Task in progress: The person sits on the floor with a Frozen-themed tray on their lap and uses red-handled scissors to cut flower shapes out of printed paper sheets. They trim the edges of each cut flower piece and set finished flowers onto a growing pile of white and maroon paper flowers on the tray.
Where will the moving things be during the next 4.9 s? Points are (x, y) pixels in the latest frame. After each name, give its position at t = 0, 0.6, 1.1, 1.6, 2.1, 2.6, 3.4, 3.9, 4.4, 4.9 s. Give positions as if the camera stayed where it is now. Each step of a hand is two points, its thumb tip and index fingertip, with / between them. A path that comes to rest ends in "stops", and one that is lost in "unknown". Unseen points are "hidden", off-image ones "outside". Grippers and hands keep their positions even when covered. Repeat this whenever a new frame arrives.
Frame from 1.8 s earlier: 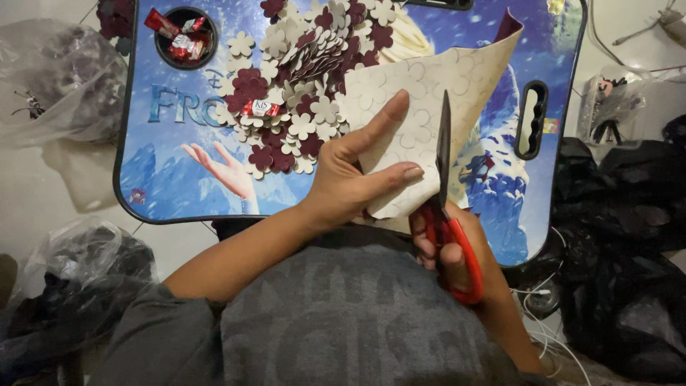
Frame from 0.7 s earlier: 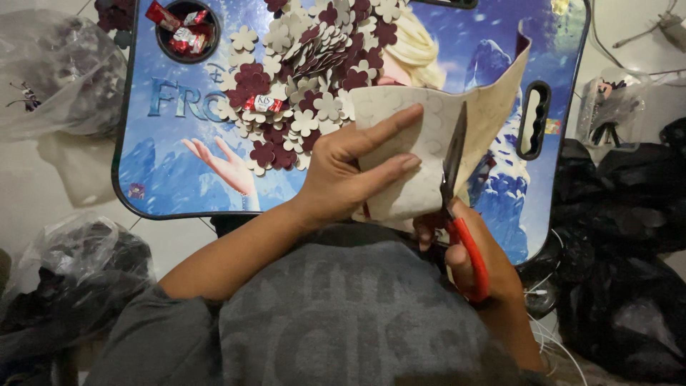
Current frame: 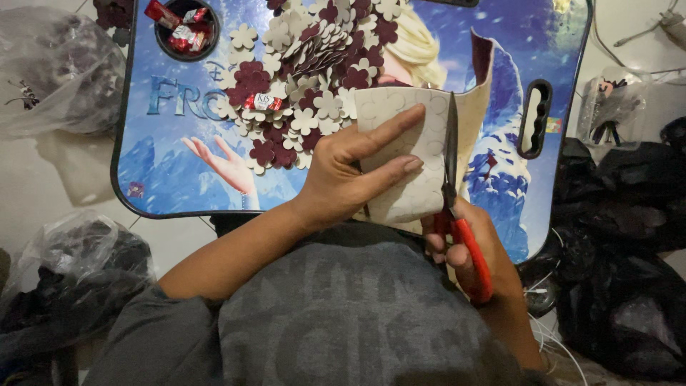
red-handled scissors: (451, 204) (449, 198) (448, 194) (444, 192) (446, 189) (423, 209) (489, 145) (483, 152) (440, 196) (433, 183)
large flower-printed paper sheet: (429, 142) (426, 138) (424, 136) (419, 134) (428, 147) (419, 112) stops
small flower-printed paper piece: hidden hidden hidden hidden hidden (367, 147) (389, 124) (400, 81) (336, 18) (358, 42)
left hand: (413, 168)/(416, 115) (409, 164)/(407, 108) (408, 160)/(404, 107) (406, 162)/(402, 104) (409, 178)/(412, 124) (372, 157)/(363, 106) (374, 138)/(376, 70) (385, 138)/(370, 63) (351, 100)/(300, 6) (368, 131)/(294, 21)
right hand: (467, 254)/(411, 208) (451, 245)/(415, 207) (448, 237)/(426, 221) (443, 234)/(421, 220) (455, 229)/(417, 218) (401, 201)/(389, 192) (419, 181)/(430, 163) (432, 181)/(448, 159) (438, 247)/(424, 213) (435, 225)/(406, 196)

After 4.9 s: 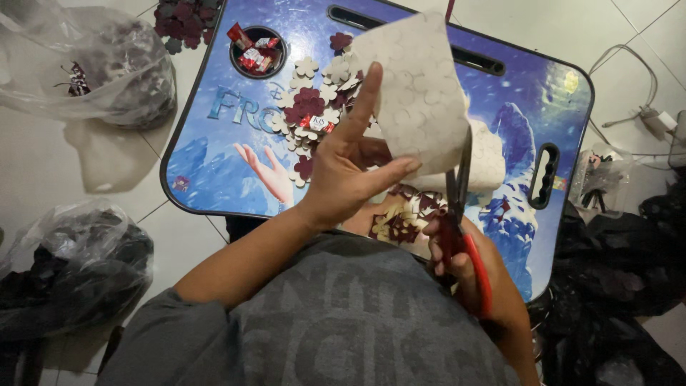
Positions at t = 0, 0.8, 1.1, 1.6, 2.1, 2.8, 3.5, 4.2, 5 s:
red-handled scissors: (456, 220) (458, 212) (451, 220) (460, 247) (454, 245) (453, 247) (451, 237) (452, 236) (458, 229)
small flower-printed paper piece: (416, 94) (418, 106) (412, 113) (408, 141) (423, 172) (422, 177) (422, 173) (416, 174) (397, 150)
left hand: (409, 166)/(367, 70) (409, 164)/(330, 70) (400, 154)/(331, 65) (383, 138)/(389, 77) (404, 174)/(405, 97) (404, 179)/(404, 104) (401, 174)/(400, 100) (412, 170)/(403, 91) (380, 159)/(369, 93)
right hand: (460, 255)/(425, 228) (451, 245)/(437, 222) (444, 262)/(431, 236) (478, 291)/(436, 241) (463, 288)/(425, 231) (467, 291)/(424, 246) (456, 284)/(438, 266) (447, 273)/(441, 268) (452, 256)/(442, 260)

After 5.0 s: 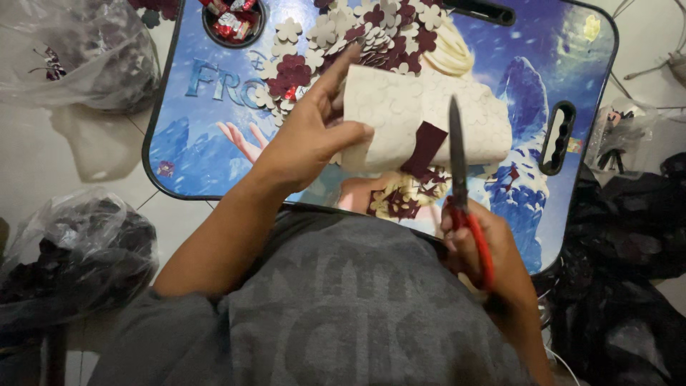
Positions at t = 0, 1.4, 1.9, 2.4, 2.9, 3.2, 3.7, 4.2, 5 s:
red-handled scissors: (460, 198) (451, 213) (449, 209) (449, 201) (460, 206) (461, 201) (455, 200) (454, 197) (443, 202)
small flower-printed paper piece: (391, 116) (415, 131) (416, 132) (415, 126) (439, 161) (441, 160) (432, 160) (411, 156) (420, 113)
left hand: (373, 128)/(358, 54) (408, 162)/(417, 81) (404, 159)/(418, 93) (409, 142)/(417, 93) (434, 166)/(434, 121) (432, 165)/(432, 127) (428, 159)/(425, 117) (417, 150)/(422, 112) (413, 137)/(389, 48)
right hand: (453, 227)/(444, 230) (454, 253)/(426, 217) (447, 248)/(441, 239) (441, 239)/(440, 236) (464, 245)/(421, 202) (471, 240)/(420, 201) (470, 245)/(436, 234) (455, 229)/(440, 232) (442, 237)/(421, 197)

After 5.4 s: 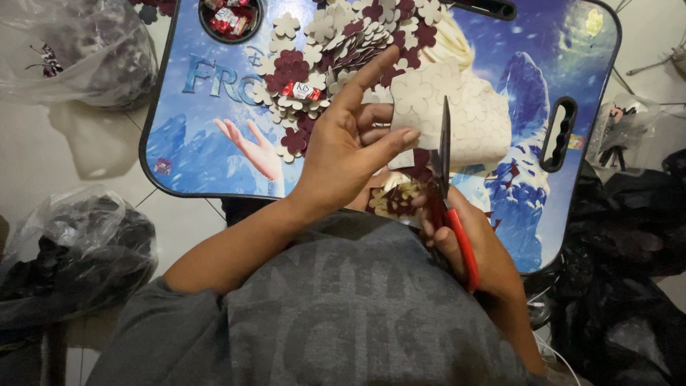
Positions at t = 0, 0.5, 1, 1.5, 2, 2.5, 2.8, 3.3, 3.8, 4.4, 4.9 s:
small flower-printed paper piece: (424, 105) (428, 106) (431, 101) (446, 140) (444, 146) (434, 149) (423, 151) (415, 148) (424, 168) stops
left hand: (412, 138)/(390, 51) (416, 142)/(398, 59) (417, 138)/(401, 58) (427, 147)/(426, 99) (429, 150)/(430, 109) (421, 144)/(418, 100) (419, 145)/(419, 101) (413, 142)/(414, 104) (427, 160)/(425, 118) stops
right hand: (439, 229)/(416, 200) (443, 232)/(425, 219) (433, 225)/(432, 223) (447, 232)/(417, 201) (451, 230)/(421, 208) (451, 231)/(433, 229) (448, 226)/(434, 227) (452, 232)/(423, 206) (450, 233)/(421, 188) (452, 235)/(423, 202) (449, 236)/(423, 196)

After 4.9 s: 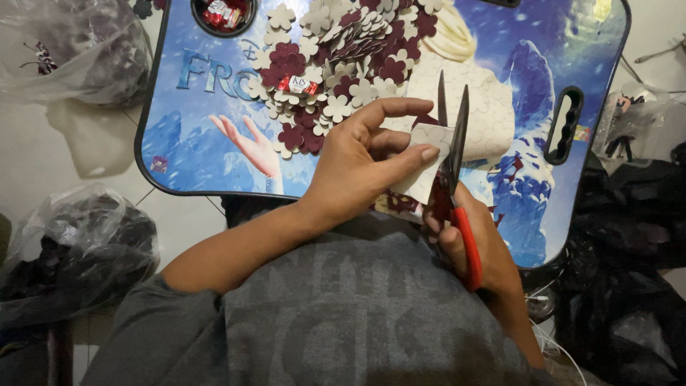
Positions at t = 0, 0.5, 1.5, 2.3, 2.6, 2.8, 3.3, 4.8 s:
red-handled scissors: (448, 190) (445, 190) (441, 199) (432, 200) (438, 191) (442, 188) stops
small flower-printed paper piece: (424, 161) (416, 147) (409, 150) (395, 151) (416, 161) (428, 163) (432, 166) (427, 174)
left hand: (428, 152)/(427, 108) (424, 146)/(418, 92) (421, 157)/(405, 74) (411, 149)/(395, 82) (418, 155)/(407, 110) (425, 152)/(420, 146) (428, 155)/(419, 155) (435, 161)/(436, 137)
right hand: (450, 231)/(424, 190) (453, 233)/(428, 219) (465, 236)/(425, 225) (452, 235)/(414, 227) (457, 233)/(405, 202) (464, 225)/(403, 176) (460, 226)/(405, 184) (462, 231)/(419, 172)

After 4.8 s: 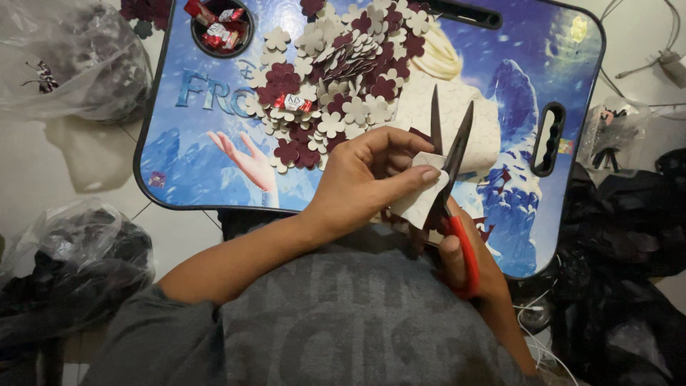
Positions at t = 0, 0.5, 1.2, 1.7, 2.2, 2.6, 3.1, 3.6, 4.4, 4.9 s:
red-handled scissors: (442, 200) (440, 204) (436, 206) (429, 182) (431, 185) (431, 185) (429, 189) (431, 193) (432, 203) (430, 206)
small flower-printed paper piece: (421, 188) (411, 183) (404, 165) (396, 122) (401, 135) (401, 137) (393, 127) (391, 120) (396, 123) (395, 125)
left hand: (429, 175)/(430, 151) (416, 171)/(417, 148) (407, 157)/(412, 142) (403, 141)/(392, 90) (413, 151)/(408, 115) (412, 154)/(412, 118) (407, 148)/(402, 110) (403, 143)/(396, 105) (403, 151)/(390, 94) (402, 152)/(390, 98)
right hand: (457, 244)/(415, 185) (460, 244)/(414, 226) (455, 245)/(425, 240) (438, 211)/(407, 210) (439, 223)/(400, 185) (445, 227)/(399, 188) (442, 230)/(407, 212) (447, 232)/(407, 219) (448, 239)/(418, 229) (445, 241)/(415, 227)

